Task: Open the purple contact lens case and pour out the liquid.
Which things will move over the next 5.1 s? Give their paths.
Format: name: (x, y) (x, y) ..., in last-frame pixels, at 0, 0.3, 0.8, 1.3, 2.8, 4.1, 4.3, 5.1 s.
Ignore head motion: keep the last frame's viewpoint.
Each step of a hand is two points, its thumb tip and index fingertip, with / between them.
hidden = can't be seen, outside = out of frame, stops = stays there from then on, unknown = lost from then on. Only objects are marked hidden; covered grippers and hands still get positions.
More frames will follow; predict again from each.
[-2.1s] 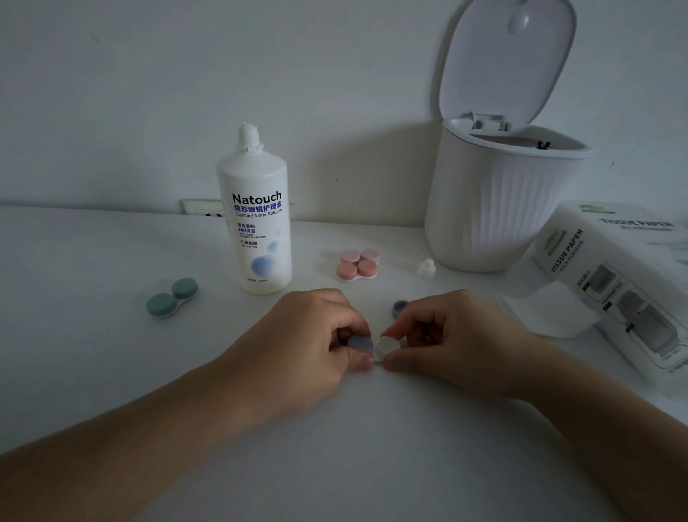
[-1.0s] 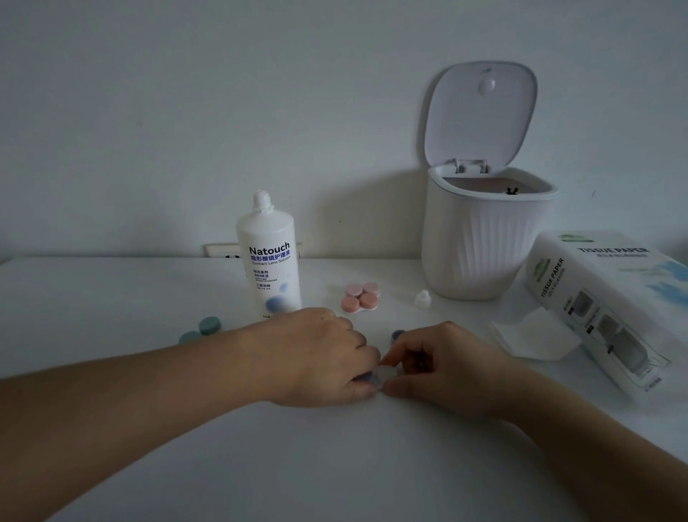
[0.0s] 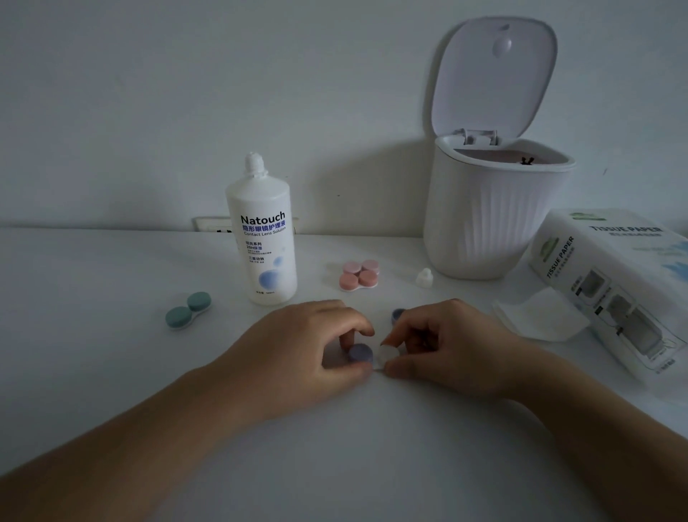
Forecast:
white contact lens case base: (375, 357) (375, 358) (376, 357) (376, 356) (374, 358) (372, 352) (372, 352) (375, 332)
purple lens case cap: (360, 353) (360, 353) (360, 352) (359, 352) (340, 317) stops
white tissue: (542, 315) (542, 315) (542, 315) (542, 315) (542, 315) (526, 308) (518, 311) (515, 291)
left hand: (373, 362)/(375, 333) (369, 363)/(378, 332) (371, 361)/(380, 336) (387, 373)/(374, 351) (353, 320)/(358, 296) (365, 364)/(360, 348) (365, 365)/(360, 349) (364, 344)/(364, 331)
right hand: (384, 365)/(389, 349) (384, 366)/(389, 350) (384, 367)/(389, 351) (384, 368)/(389, 350) (385, 365)/(384, 348) (532, 328)/(519, 297) (532, 338)/(552, 338) (507, 301)/(506, 307)

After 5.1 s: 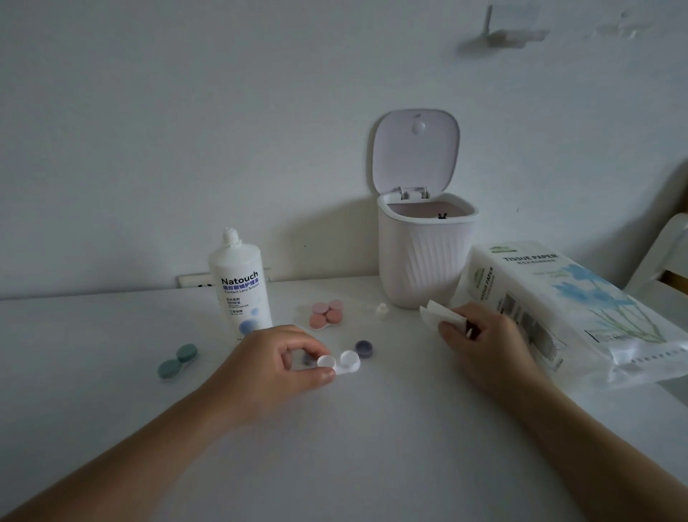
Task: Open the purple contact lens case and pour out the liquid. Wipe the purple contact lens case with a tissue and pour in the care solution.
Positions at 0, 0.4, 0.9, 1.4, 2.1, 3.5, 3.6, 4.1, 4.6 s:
white contact lens case base: (338, 363) (356, 272) (386, 191) (405, 189) hidden (331, 305) (328, 315) (346, 326) (346, 332)
white tissue: (443, 317) (449, 314) (448, 315) (448, 314) (451, 313) (448, 302) (435, 299) (367, 306) (358, 337)
left hand: (330, 373)/(329, 363) (346, 277)/(344, 276) (381, 197)/(375, 195) (398, 192)/(407, 187) (403, 178)/(415, 183) (330, 311)/(324, 305) (325, 327)/(319, 318) (346, 346)/(338, 327) (342, 350)/(342, 327)
right hand: (444, 325)/(441, 330) (450, 321)/(444, 324) (445, 323)/(445, 330) (441, 325)/(447, 330) (444, 324)/(442, 322) (447, 302)/(446, 308) (438, 296)/(431, 299) (376, 305)/(355, 309) (361, 329)/(358, 325)

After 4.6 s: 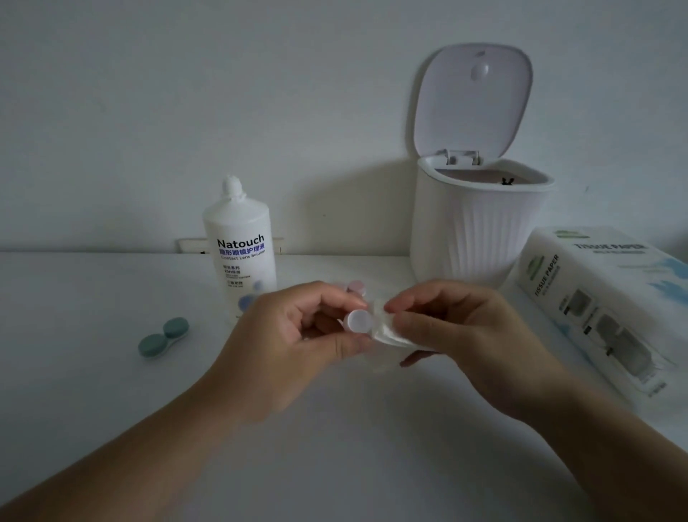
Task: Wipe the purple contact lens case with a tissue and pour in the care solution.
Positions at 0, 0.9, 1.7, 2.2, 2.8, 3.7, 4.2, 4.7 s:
white contact lens case base: (372, 323) (370, 336) (372, 342) (375, 322) (353, 297) (372, 335) (379, 328) (375, 321)
white tissue: (391, 332) (388, 353) (386, 372) (400, 337) (393, 318) (403, 339) (393, 351) (394, 335)
left hand: (366, 346)/(367, 315) (364, 349)/(367, 319) (372, 350)/(376, 321) (376, 337)/(365, 310) (348, 302)/(350, 275) (372, 357)/(381, 322) (364, 338)/(379, 306) (368, 331)/(364, 314)
right hand: (395, 320)/(388, 315) (379, 333)/(382, 363) (378, 349)/(391, 380) (392, 320)/(385, 345) (398, 310)/(393, 332) (392, 322)/(388, 344) (383, 333)/(382, 357) (391, 324)/(386, 354)

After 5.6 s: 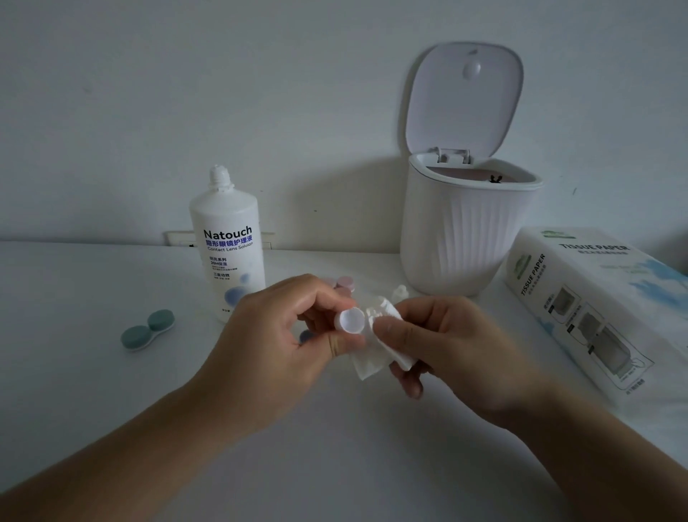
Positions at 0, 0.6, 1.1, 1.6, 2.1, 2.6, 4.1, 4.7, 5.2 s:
white contact lens case base: (362, 323) (360, 329) (345, 299) (341, 297) (348, 302) (375, 294) (361, 301) stops
white tissue: (382, 339) (374, 361) (403, 283) (459, 307) (484, 316) (520, 329) stops
Natouch lens solution bottle: (229, 249) (229, 249) (229, 249) (229, 249) (229, 249) (229, 249) (263, 262) (273, 267) (276, 268)
left hand: (363, 336)/(350, 317) (358, 342)/(356, 315) (352, 319)/(329, 310) (344, 305)/(329, 296) (348, 315)/(334, 296) (254, 232)/(237, 201) (277, 300)/(268, 232) (268, 299)/(276, 236) (258, 294)/(276, 235)
right hand: (376, 319)/(377, 356) (368, 335)/(375, 368) (410, 284)/(403, 279) (458, 282)/(455, 287) (357, 319)/(343, 292) (380, 309)/(378, 295) (371, 322)/(367, 296) (372, 314)/(360, 282) (364, 317)/(359, 286)

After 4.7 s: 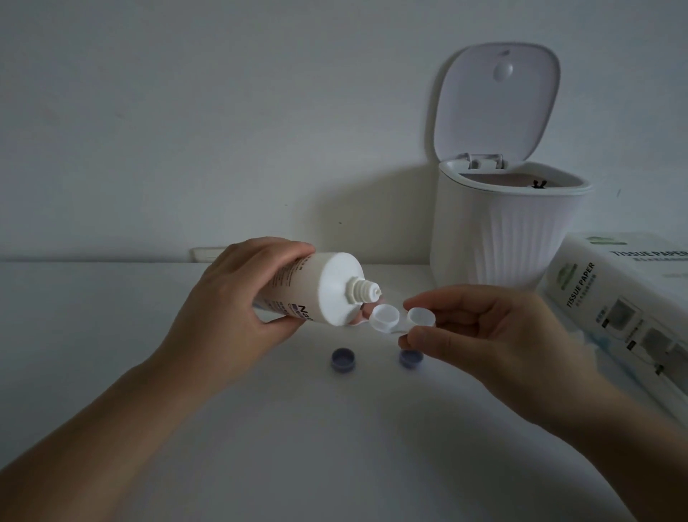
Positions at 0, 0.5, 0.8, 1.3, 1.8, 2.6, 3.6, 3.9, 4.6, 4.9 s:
white contact lens case base: (402, 320) (401, 323) (400, 324) (398, 327) (398, 327) (398, 329) (398, 328) (399, 324) (402, 333) (414, 385)
Natouch lens solution bottle: (303, 285) (307, 286) (305, 284) (306, 284) (306, 283) (307, 284) (308, 284) (306, 282) (289, 274) (286, 274)
left hand: (297, 317)/(306, 252) (287, 312)/(306, 251) (282, 309)/(303, 251) (280, 307)/(302, 252) (280, 307)/(302, 250) (279, 301)/(305, 251) (276, 302)/(302, 248) (281, 305)/(302, 252) (298, 312)/(291, 245) (296, 310)/(287, 242)
right hand: (418, 338)/(401, 301) (405, 339)/(399, 305) (407, 340)/(400, 311) (406, 342)/(396, 321) (405, 342)/(396, 313) (403, 342)/(397, 316) (402, 338)/(396, 314) (408, 335)/(400, 319) (411, 348)/(408, 329) (429, 404)/(417, 364)

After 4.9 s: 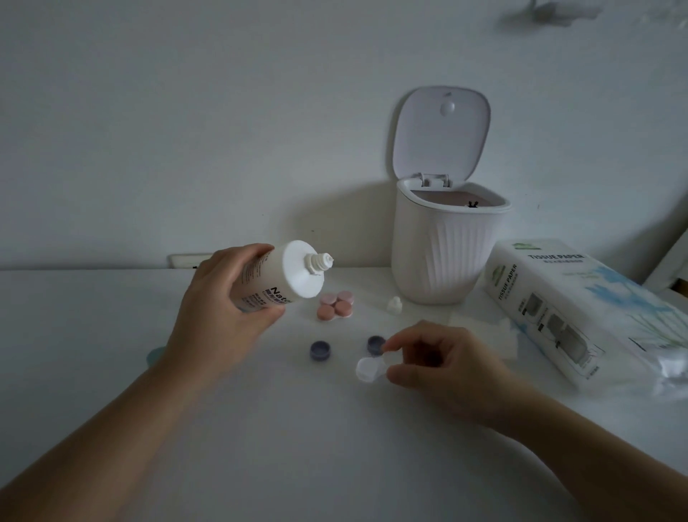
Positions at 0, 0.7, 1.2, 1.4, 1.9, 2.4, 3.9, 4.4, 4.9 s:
white contact lens case base: (380, 366) (380, 387) (367, 386) (361, 389) (367, 358) (372, 319) (368, 337) stops
Natouch lens solution bottle: (271, 279) (268, 276) (275, 279) (277, 278) (277, 282) (277, 287) (295, 299) stops
left hand: (279, 310)/(271, 251) (281, 306)/(264, 250) (286, 309)/(272, 253) (286, 309)/(274, 253) (283, 312)/(274, 256) (281, 316)/(275, 260) (272, 315)/(291, 273) stops
right hand: (391, 378)/(381, 350) (394, 392)/(388, 349) (369, 416)/(374, 374) (355, 415)/(358, 372) (369, 371)/(369, 356) (379, 329)/(375, 314) (377, 349)/(370, 332) stops

